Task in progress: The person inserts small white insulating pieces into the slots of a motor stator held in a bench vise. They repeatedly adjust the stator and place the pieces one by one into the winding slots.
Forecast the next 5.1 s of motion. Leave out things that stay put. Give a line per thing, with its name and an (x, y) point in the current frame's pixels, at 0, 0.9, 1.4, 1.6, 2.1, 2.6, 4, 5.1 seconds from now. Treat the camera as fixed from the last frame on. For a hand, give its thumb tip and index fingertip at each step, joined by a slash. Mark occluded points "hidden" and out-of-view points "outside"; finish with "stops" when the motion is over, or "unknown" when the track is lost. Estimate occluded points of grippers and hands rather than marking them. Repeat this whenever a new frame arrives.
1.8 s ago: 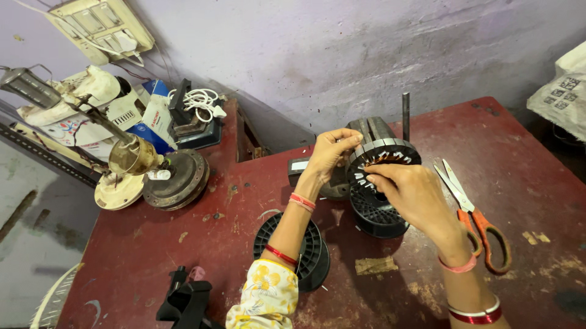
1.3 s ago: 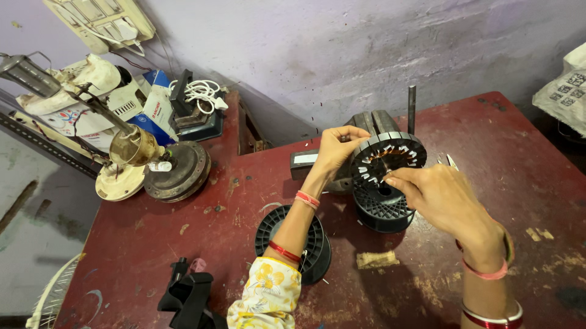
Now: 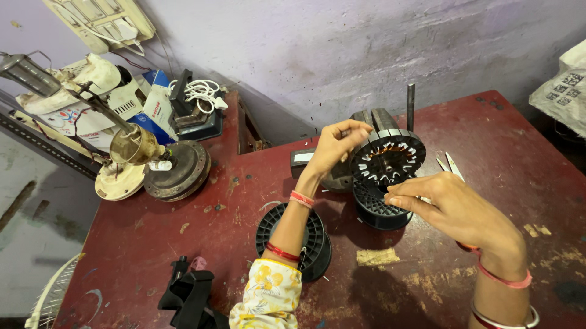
thin copper winding wire: (385, 181) (383, 180) (384, 180) (383, 180) (381, 181) (383, 177) (361, 157) (364, 157)
left hand: (365, 133)/(370, 131) (370, 155)/(369, 135) (369, 156)/(366, 135) (369, 155)/(365, 134) (370, 154)/(369, 135) (369, 152)/(368, 130) (350, 148)/(349, 150) (357, 129)/(359, 130)
right hand: (395, 203)/(385, 193) (390, 203)/(384, 195) (387, 202)/(386, 194) (386, 202)/(384, 193) (385, 203)/(385, 195) (388, 201)/(382, 192) (379, 180)/(372, 162) (385, 184)/(373, 161)

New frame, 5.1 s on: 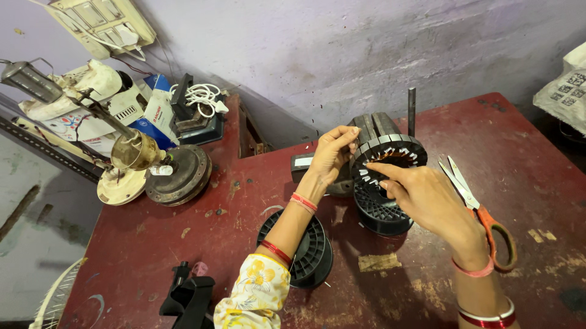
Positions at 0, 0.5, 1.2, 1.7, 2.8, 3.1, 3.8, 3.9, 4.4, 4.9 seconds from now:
thin copper winding wire: (362, 159) (381, 171) (384, 173) (377, 168) (385, 166) (384, 172) (387, 182) stops
left hand: (355, 131)/(357, 132) (367, 137)/(369, 135) (362, 143)/(364, 139) (364, 144)/(363, 143) (354, 152)/(351, 148) (354, 154)/(362, 148) (364, 157)/(367, 154) (368, 163)/(368, 153) (372, 161)/(365, 154) (372, 162)/(362, 157)
right hand: (383, 186)/(371, 163) (402, 189)/(388, 177) (404, 189)/(394, 182) (391, 181)/(381, 174) (404, 173)/(395, 168) (400, 183)/(392, 176) (395, 206)/(388, 199) (398, 207)/(387, 201) (392, 210)/(386, 203) (392, 210)/(382, 205)

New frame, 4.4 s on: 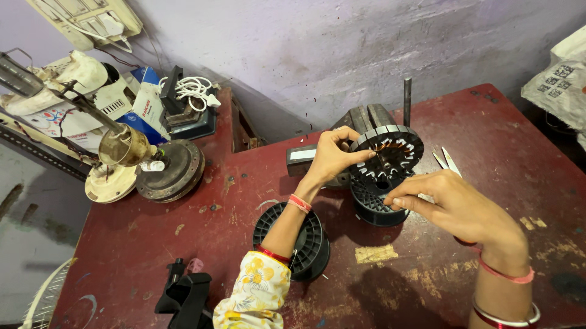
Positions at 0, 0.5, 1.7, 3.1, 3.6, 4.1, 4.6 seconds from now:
thin copper winding wire: (385, 175) (383, 176) (370, 160) (366, 151) (372, 157) (383, 158) (386, 174)
left hand: (371, 154)/(364, 147) (371, 155)/(361, 150) (356, 164)/(364, 157) (347, 114)/(349, 113) (355, 126)/(355, 122) (356, 119)/(371, 123) (349, 116)/(368, 121)
right hand: (394, 204)/(387, 196) (393, 203)/(382, 198) (377, 178)/(373, 159) (388, 169)/(380, 157) (387, 172)/(381, 163) (404, 163)/(397, 156) (418, 175)/(401, 187)

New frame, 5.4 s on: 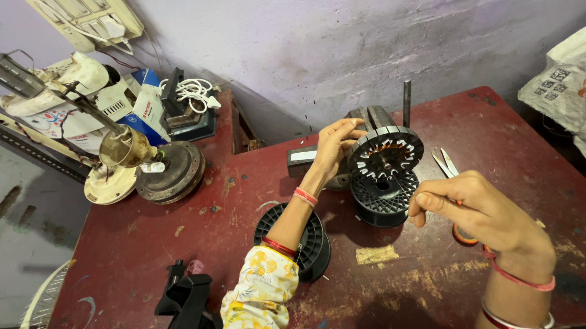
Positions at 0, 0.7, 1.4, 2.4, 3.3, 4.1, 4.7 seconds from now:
thin copper winding wire: (394, 183) (392, 184) (391, 183) (388, 185) (379, 171) (363, 154) (363, 150)
left hand: (352, 121)/(363, 121) (356, 129)/(359, 119) (371, 156)/(372, 131) (370, 159)/(373, 123) (368, 166)/(368, 158) (345, 139)/(346, 137) (350, 120)/(351, 118)
right hand: (421, 199)/(420, 213) (411, 222)/(413, 237) (407, 227)/(409, 242) (403, 232)/(402, 247) (400, 167)/(387, 162) (387, 173)/(381, 165) (387, 173)/(381, 166)

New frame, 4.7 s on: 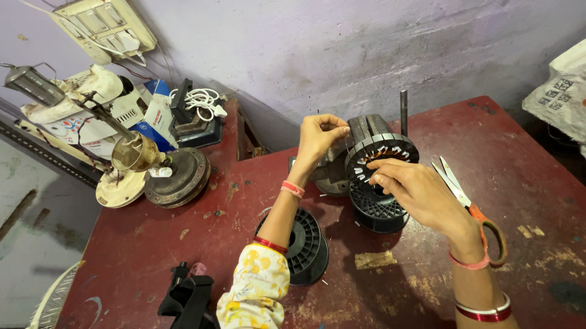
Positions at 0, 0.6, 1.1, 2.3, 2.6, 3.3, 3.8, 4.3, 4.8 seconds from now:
thin copper winding wire: (357, 155) (366, 160) (370, 165) (379, 177) (382, 180) (383, 184) stops
left hand: (346, 127)/(347, 126) (353, 130)/(350, 129) (355, 133)/(356, 134) (360, 140)/(363, 139) (359, 135)/(361, 136) (357, 134)/(359, 132) (359, 134)/(359, 130) (366, 161)/(366, 144) (366, 162)/(365, 151)
right hand: (378, 176)/(373, 170) (376, 178)/(373, 170) (382, 174)/(377, 171) (391, 187)/(387, 190) (397, 194)/(393, 201) (396, 212)/(389, 219) (397, 219)/(394, 230) (394, 220)/(393, 229) (393, 221)/(393, 233)

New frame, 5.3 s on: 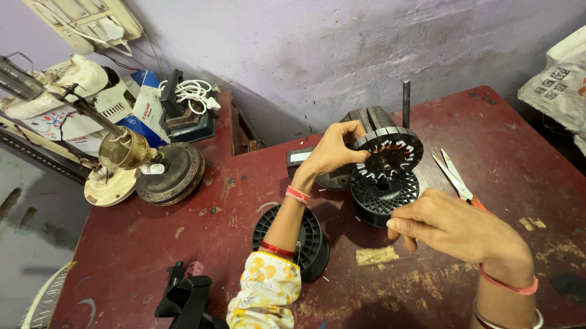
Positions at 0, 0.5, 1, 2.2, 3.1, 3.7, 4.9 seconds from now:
thin copper winding wire: (385, 186) (390, 186) (375, 176) (361, 152) (378, 162) (381, 170) (379, 175)
left hand: (368, 156)/(359, 146) (365, 179)/(390, 169) (364, 177)/(368, 171) (352, 140)/(354, 140) (358, 138)/(359, 138) (356, 143)/(359, 138) (357, 138)/(362, 133)
right hand: (391, 225)/(393, 236) (399, 221)/(394, 232) (388, 175)/(371, 159) (378, 177)/(372, 173) (387, 175)/(386, 166) (389, 186)/(393, 182) (389, 205)/(381, 191)

